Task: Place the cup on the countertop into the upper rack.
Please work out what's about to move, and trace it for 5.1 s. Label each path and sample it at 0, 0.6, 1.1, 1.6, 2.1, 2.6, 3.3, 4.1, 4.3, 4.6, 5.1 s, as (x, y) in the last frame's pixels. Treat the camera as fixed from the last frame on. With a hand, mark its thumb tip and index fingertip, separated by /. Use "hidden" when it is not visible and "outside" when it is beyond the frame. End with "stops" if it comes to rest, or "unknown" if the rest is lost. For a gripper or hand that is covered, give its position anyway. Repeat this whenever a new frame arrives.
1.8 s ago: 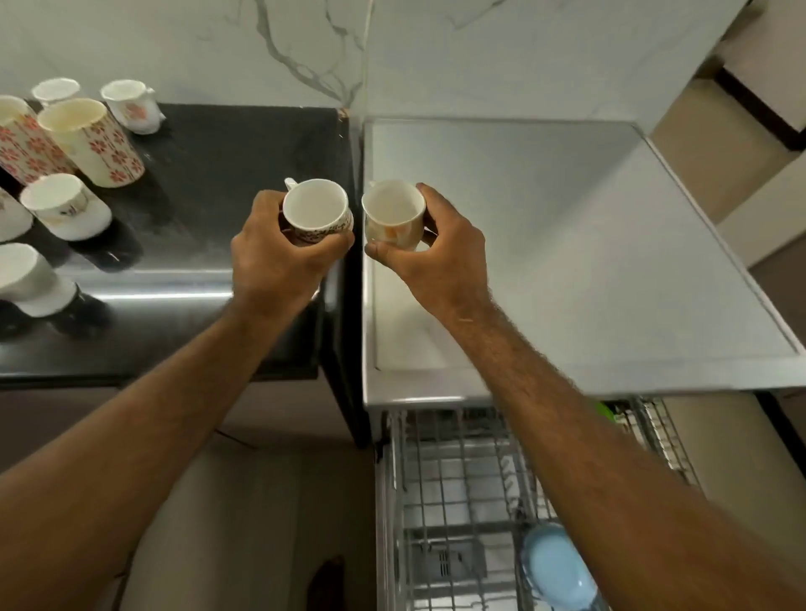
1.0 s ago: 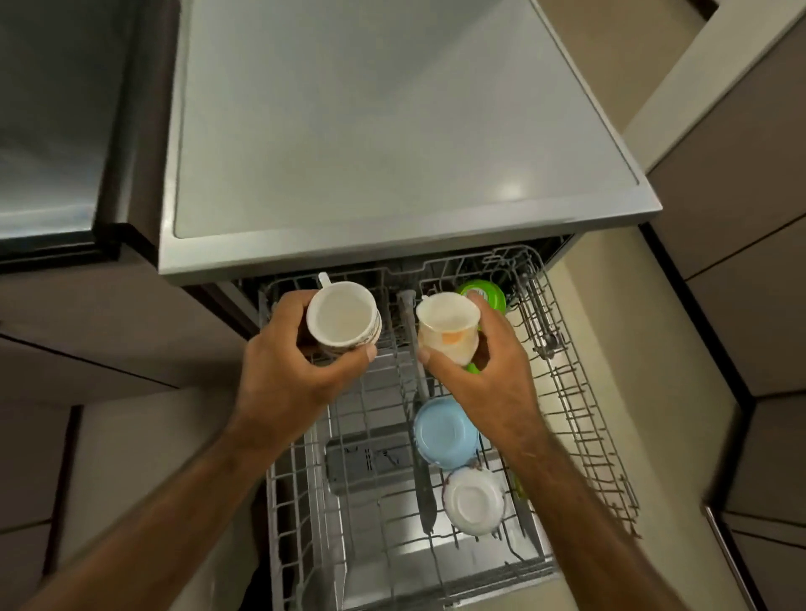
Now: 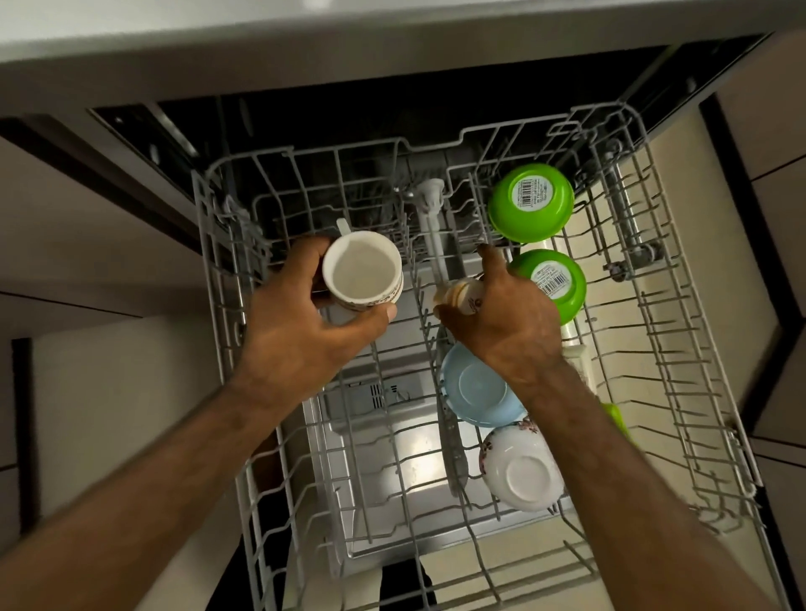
white cup with brown patterned band: (363, 271) (386, 263) (416, 260) (455, 252) (445, 249) (452, 247) stops
left hand: (395, 308)/(345, 246) (420, 296)/(382, 251) (423, 272)/(410, 260) (385, 252)/(367, 250) (376, 254)/(360, 249) (359, 247)/(359, 228) unknown
right hand: (440, 303)/(482, 248) (448, 282)/(487, 222) (427, 301)/(470, 233) (450, 265)/(460, 191) (445, 266)/(441, 196) (412, 212)/(422, 167) unknown

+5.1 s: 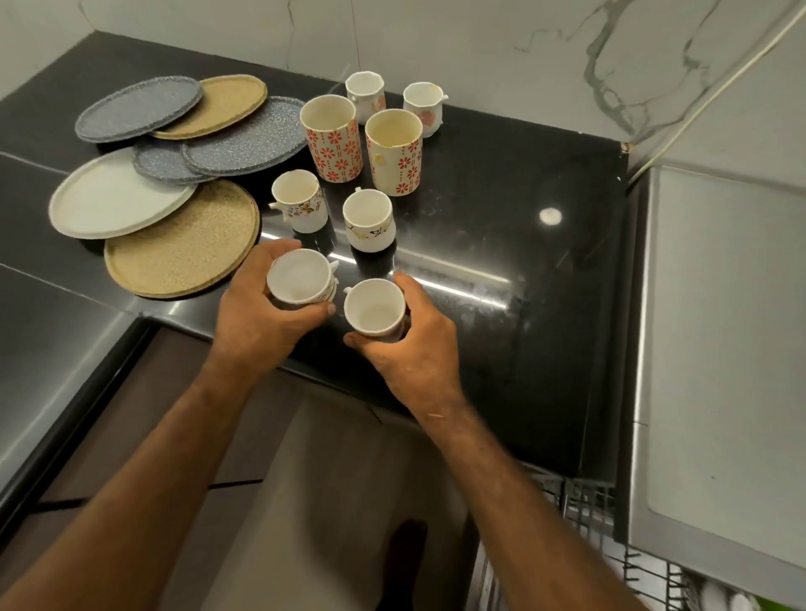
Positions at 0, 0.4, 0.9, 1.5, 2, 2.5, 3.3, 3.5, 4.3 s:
white cup with brown patterned band: (302, 280) (443, 450) outside outside outside outside outside outside outside
white cup with pink and yellow flowers: (375, 310) (542, 489) outside outside outside outside outside stops
left hand: (340, 312)/(303, 252) (485, 518)/(447, 421) outside outside outside outside outside outside outside
right hand: (345, 345)/(393, 279) (517, 541)/(578, 452) outside outside outside outside outside outside outside

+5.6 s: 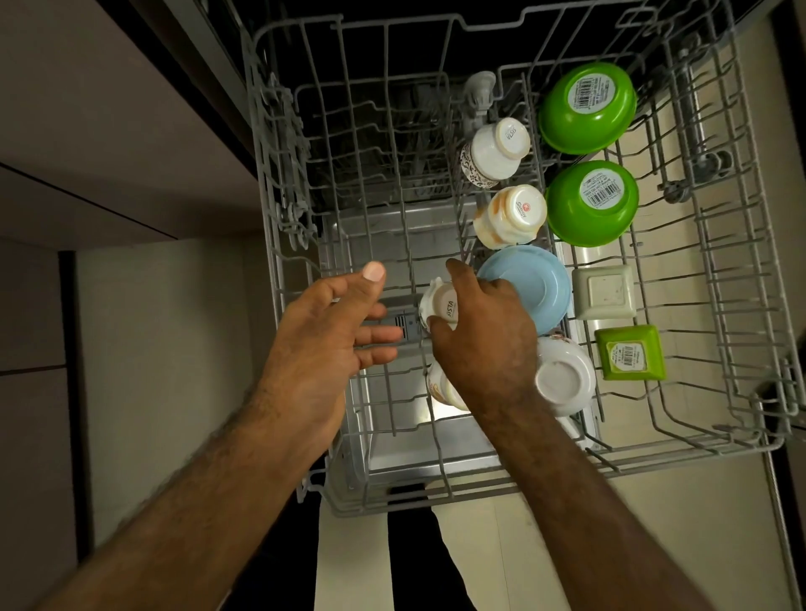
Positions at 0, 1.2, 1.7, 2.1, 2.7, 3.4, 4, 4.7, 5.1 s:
gold-rimmed floral cup: hidden outside outside outside hidden hidden (235, 153) (327, 111) (341, 117)
white cup with black and gold motif: hidden outside outside hidden hidden hidden (447, 178) (424, 199) (420, 194)

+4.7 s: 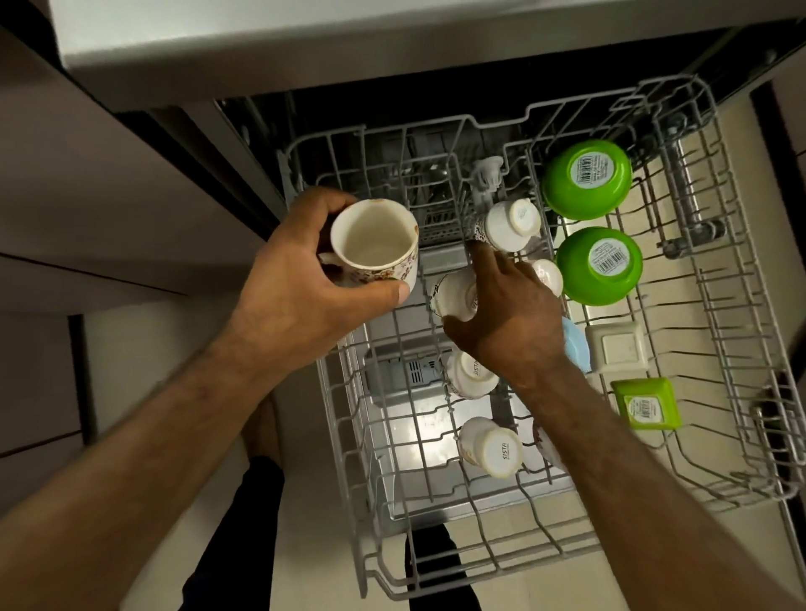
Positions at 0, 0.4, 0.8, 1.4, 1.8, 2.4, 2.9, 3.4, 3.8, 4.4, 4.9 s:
gold-rimmed floral cup: (375, 246) (387, 247) (389, 251) (423, 233) (445, 210) (446, 224) stops
left hand: (411, 287)/(366, 212) (422, 290)/(378, 211) (421, 286)/(380, 215) (421, 223)/(395, 193) (403, 215)/(345, 149) (384, 228)/(341, 160) outside unknown
right hand: (444, 319)/(474, 242) (432, 310)/(463, 248) (426, 313)/(465, 238) (440, 262)/(485, 210) (435, 231)/(458, 157) (413, 227)/(453, 169) (162, 229)/(203, 170) unknown

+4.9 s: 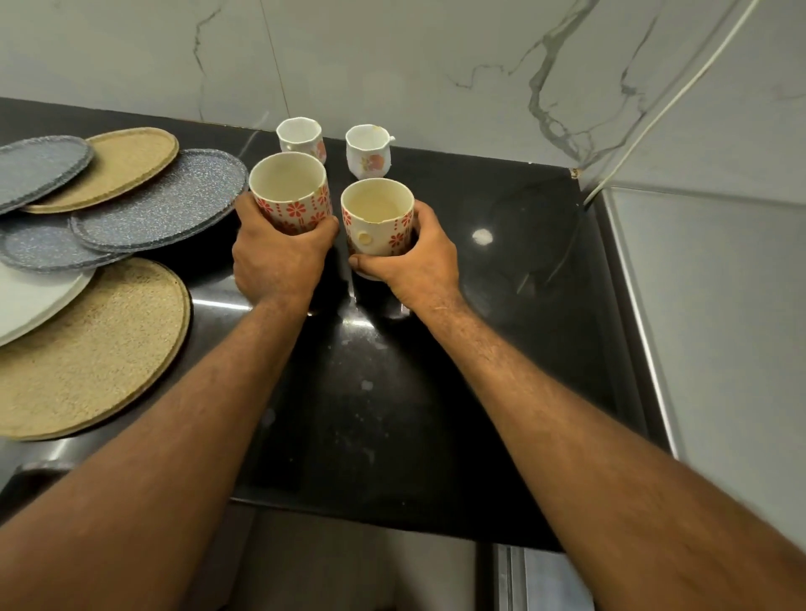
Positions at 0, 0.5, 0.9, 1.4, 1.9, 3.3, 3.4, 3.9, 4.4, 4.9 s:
tall mug with red flowers: (291, 194) (501, 416) outside outside outside outside outside outside outside outside
tall cream mug with red flowers: (378, 219) (662, 451) outside outside outside outside stops
left hand: (337, 215)/(264, 200) (585, 463)/(454, 371) outside outside outside outside outside outside outside outside
right hand: (353, 261)/(405, 205) (598, 503)/(639, 374) outside outside outside outside outside outside outside outside

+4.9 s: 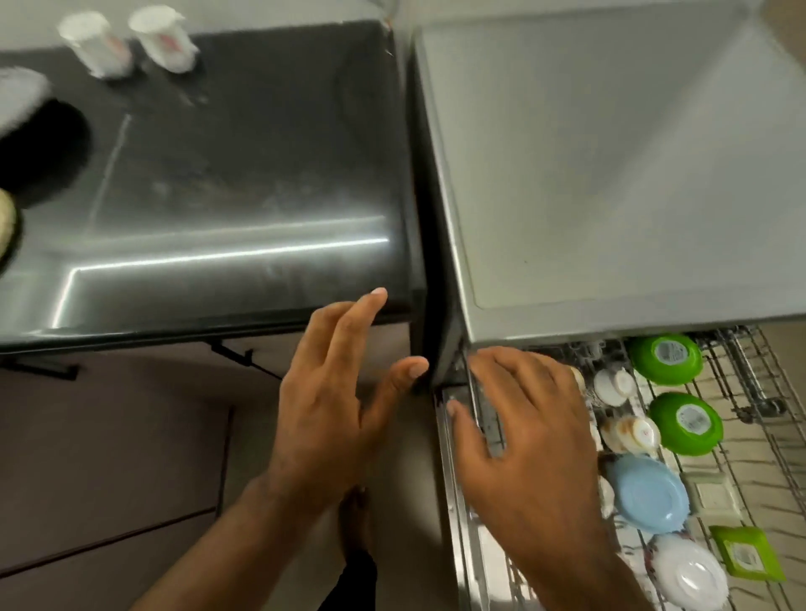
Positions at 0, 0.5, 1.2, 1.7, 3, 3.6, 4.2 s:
faceted white cup with pink flower: (97, 45) (97, 45) (97, 45) (94, 33) (441, 274) (531, 393) (505, 383)
faceted white cup with pink flower: (164, 39) (164, 39) (164, 39) (156, 30) (541, 291) (642, 413) (542, 408)
left hand: (414, 360)/(377, 293) (142, 176)/(97, 123) (130, 62)/(54, 44) (126, 37)/(84, 39) (504, 301)/(435, 250) (577, 425)/(532, 371) (540, 405)/(501, 362)
right hand: (462, 405)/(475, 358) (211, 209)/(217, 145) (148, 66)/(191, 29) (133, 50)/(180, 4) (508, 326)/(580, 233) (653, 407)/(652, 376) (532, 423)/(564, 366)

